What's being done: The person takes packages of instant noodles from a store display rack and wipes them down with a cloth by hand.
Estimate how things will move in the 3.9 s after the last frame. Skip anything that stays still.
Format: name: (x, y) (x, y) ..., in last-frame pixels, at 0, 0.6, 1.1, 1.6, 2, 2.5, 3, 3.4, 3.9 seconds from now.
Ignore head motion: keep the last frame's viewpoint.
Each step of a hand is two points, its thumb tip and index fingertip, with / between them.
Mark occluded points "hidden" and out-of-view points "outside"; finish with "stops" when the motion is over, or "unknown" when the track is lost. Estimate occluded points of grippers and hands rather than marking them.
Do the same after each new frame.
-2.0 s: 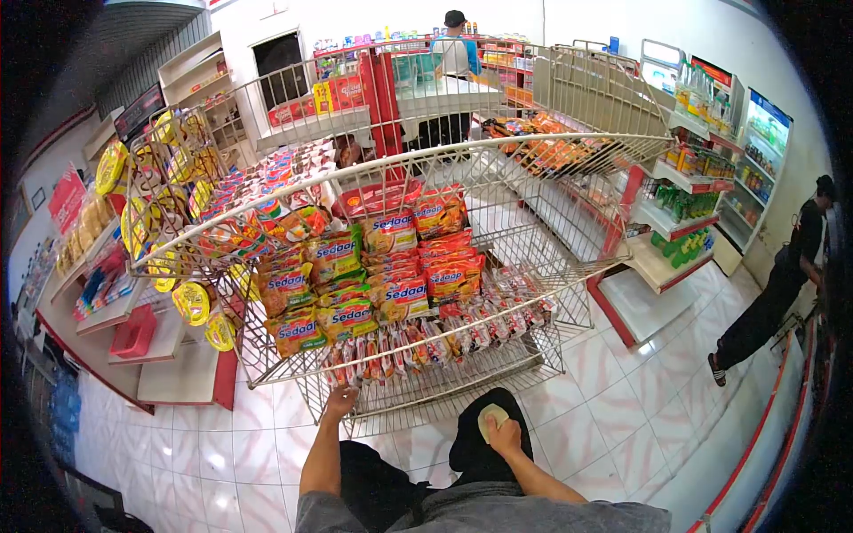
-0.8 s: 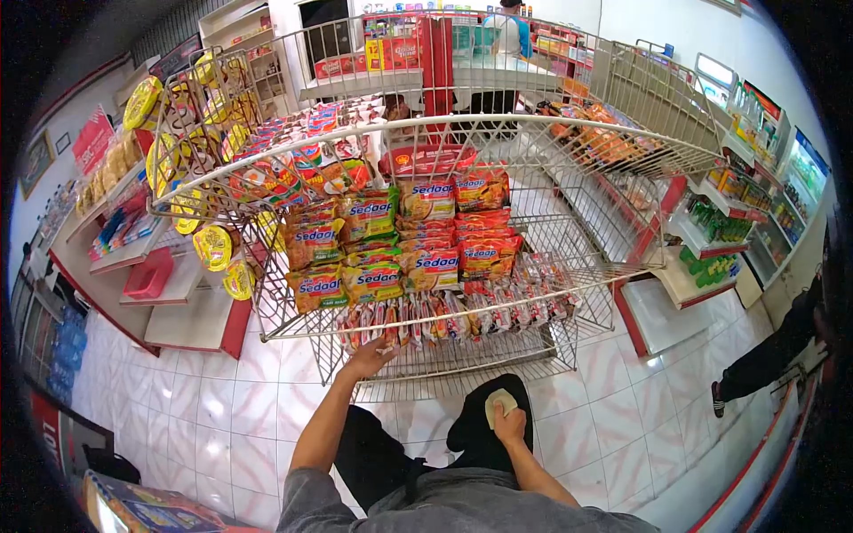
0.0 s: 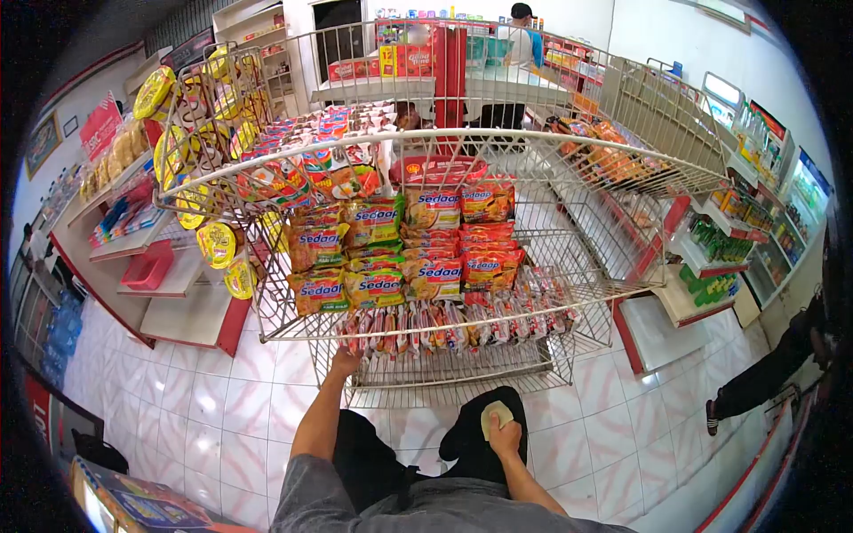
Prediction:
bunch of white and orange noodle packets: (352, 332) (351, 332) (350, 334) (351, 336) (351, 335) (346, 330) (375, 348) (386, 353) (392, 351)
left hand: (362, 351)/(345, 344) (362, 344)/(359, 330) (355, 348)/(344, 348) (360, 352)/(356, 346) (354, 348)/(352, 345) (353, 339)/(344, 337) (373, 365)/(362, 345) (398, 372)/(389, 342) (398, 377)/(381, 342)

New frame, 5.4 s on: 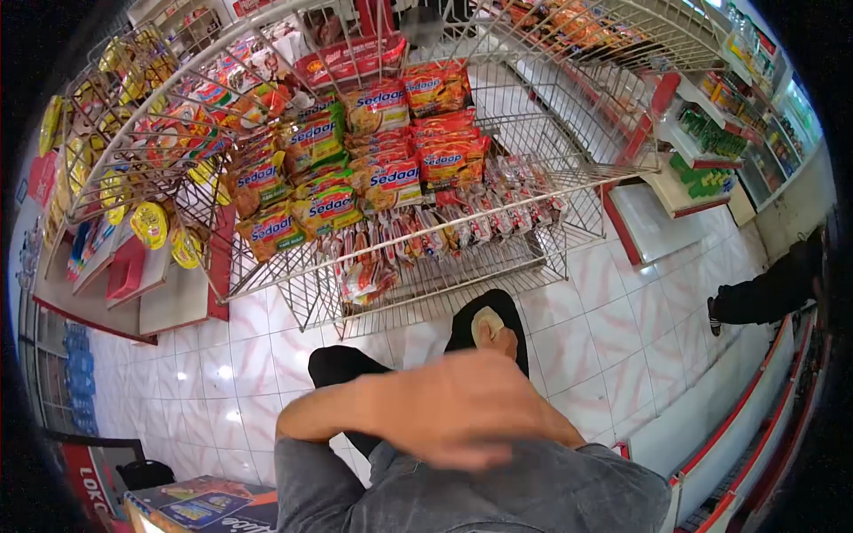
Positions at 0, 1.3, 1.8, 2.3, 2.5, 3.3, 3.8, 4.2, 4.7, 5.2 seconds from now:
pale yellow cloth: (486, 325) (449, 220) (444, 223) (422, 358) (418, 387) (392, 343) (373, 379) (423, 322) (362, 382) (376, 377)
red and black Sedaap noodle packet: hidden hidden hidden (400, 357) (386, 358) (393, 370) (354, 346) (367, 359) (363, 345) (354, 340)
left hand: (505, 459)/(546, 430) (367, 385)/(367, 386) (371, 389)/(368, 387) (374, 359)/(425, 351) (360, 364)/(394, 347) (393, 376)/(395, 354) (325, 349)/(364, 332) (333, 352)/(364, 340) (357, 358)/(381, 342) (337, 348)/(364, 330)
right hand: (483, 322)/(490, 337) (444, 205)/(446, 211) (444, 220)/(447, 222) (428, 352)/(424, 342) (421, 387)/(418, 375) (396, 364)/(380, 341) (386, 411)/(368, 405) (438, 318)/(426, 315) (365, 389)/(358, 344) (381, 393)/(365, 365)

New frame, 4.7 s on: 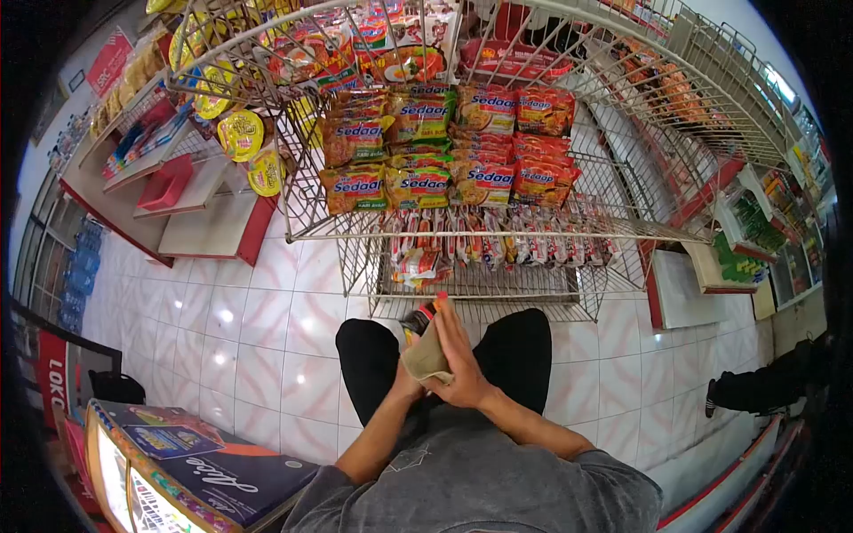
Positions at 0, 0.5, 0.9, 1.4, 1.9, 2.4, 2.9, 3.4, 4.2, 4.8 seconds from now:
pale yellow cloth: (426, 357) (432, 357) (451, 336) (448, 337) (486, 332) (553, 343) stops
red and black Sedaap noodle packet: (421, 324) (415, 317) (432, 357) (429, 354) (460, 338) (521, 352) stops
white Indomie noodle packet: (311, 60) (311, 60) (311, 60) (311, 60) (311, 60) (311, 60) (311, 60) (340, 11) (379, 23) (381, 24)
left hand: (415, 335)/(438, 326) (397, 319)/(426, 310) (436, 335)/(446, 331) (422, 328)/(443, 329) (460, 344)/(450, 314) outside (330, 46)/(340, 37) outside outside/(334, 15) (352, 25)/(366, 3)
right hand: (427, 364)/(434, 318) (431, 374)/(424, 342) (451, 346)/(443, 320) (442, 345)/(440, 317) (463, 341)/(448, 339) (549, 344)/(512, 337) (554, 341)/(516, 334) (555, 344)/(519, 335) (549, 342)/(515, 335) (548, 341)/(515, 334)

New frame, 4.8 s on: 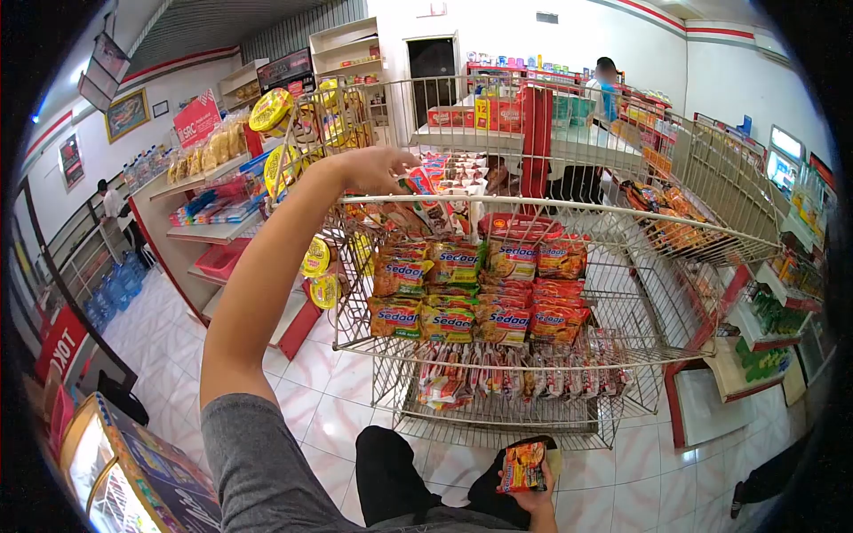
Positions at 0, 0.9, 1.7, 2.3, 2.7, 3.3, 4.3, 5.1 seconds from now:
pale yellow cloth: (553, 466) (554, 464) (553, 466) (551, 466) (554, 471) (486, 453) (460, 455) (487, 446)
red and black Sedaap noodle packet: (522, 468) (524, 467) (522, 469) (520, 468) (525, 472) (466, 437) (440, 472) (454, 465)
white Indomie noodle packet: (424, 193) (408, 212) (363, 218) stops
left hand: (403, 193)/(414, 172) (403, 211)/(402, 198) (364, 190)/(366, 181) (380, 198)/(379, 186) (344, 71)/(344, 62) (446, 443)/(475, 442) (428, 448)/(455, 453) (435, 447)/(453, 448)
right hand: (547, 461)/(518, 455) (548, 462)/(518, 455) (546, 462)/(516, 456) (547, 462)/(516, 456) (551, 466)/(520, 458) (468, 464)/(480, 427) (454, 462)/(459, 440) (474, 450)/(469, 443)

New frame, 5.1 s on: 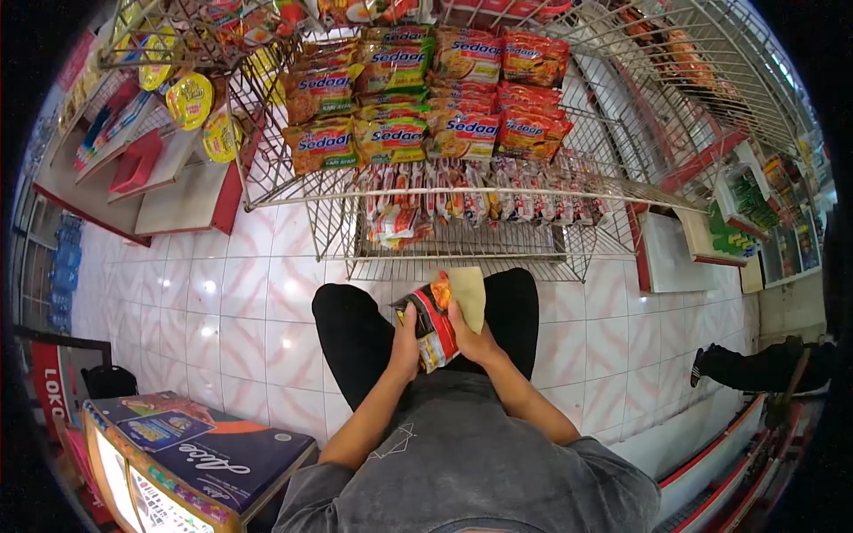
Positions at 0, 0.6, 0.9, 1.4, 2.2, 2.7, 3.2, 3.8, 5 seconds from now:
pale yellow cloth: (467, 296) (477, 302) (450, 319) (455, 306) (414, 331) (448, 301) (461, 294) (452, 308) (476, 287)
red and black Sedaap noodle packet: (431, 324) (432, 313) (416, 307) (425, 316) (376, 292) (420, 307) (423, 315) (401, 295) (396, 302)
left hand: (403, 304)/(424, 299) (407, 307)/(412, 300) (421, 302)/(408, 280) (425, 316)/(426, 289) (355, 282)/(387, 273) (406, 294)/(426, 290) (425, 318)/(425, 305) (398, 286)/(398, 281) (379, 298)/(392, 283)
right hand: (453, 304)/(443, 292) (468, 311)/(454, 302) (436, 331)/(430, 315) (439, 315)/(428, 308) (406, 347)/(406, 303) (433, 317)/(433, 298) (448, 301)/(442, 293) (439, 317)/(430, 311) (478, 292)/(471, 279)

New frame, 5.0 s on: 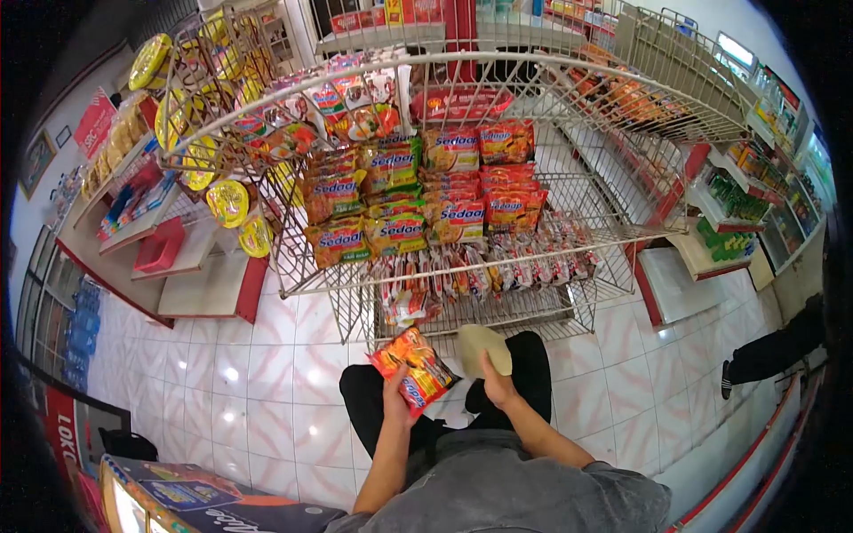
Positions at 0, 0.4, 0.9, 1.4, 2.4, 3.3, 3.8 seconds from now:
pale yellow cloth: (482, 349) (456, 355) (435, 384) (505, 330) (469, 357) (480, 356) (455, 371)
red and black Sedaap noodle packet: (414, 370) (440, 383) (419, 368) (435, 375) (443, 387) (443, 384) (437, 389)
left hand: (400, 367)/(410, 355) (419, 361)/(450, 354) (390, 355)/(427, 349) (416, 361)/(433, 355) (429, 367)/(440, 365) (417, 368)/(426, 373) (410, 372)/(433, 364)
right hand: (484, 352)/(478, 344) (448, 373)/(448, 353) (437, 393)/(432, 378) (513, 329)/(507, 323) (459, 367)/(459, 358) (479, 358)/(472, 347) (448, 383)/(440, 372)

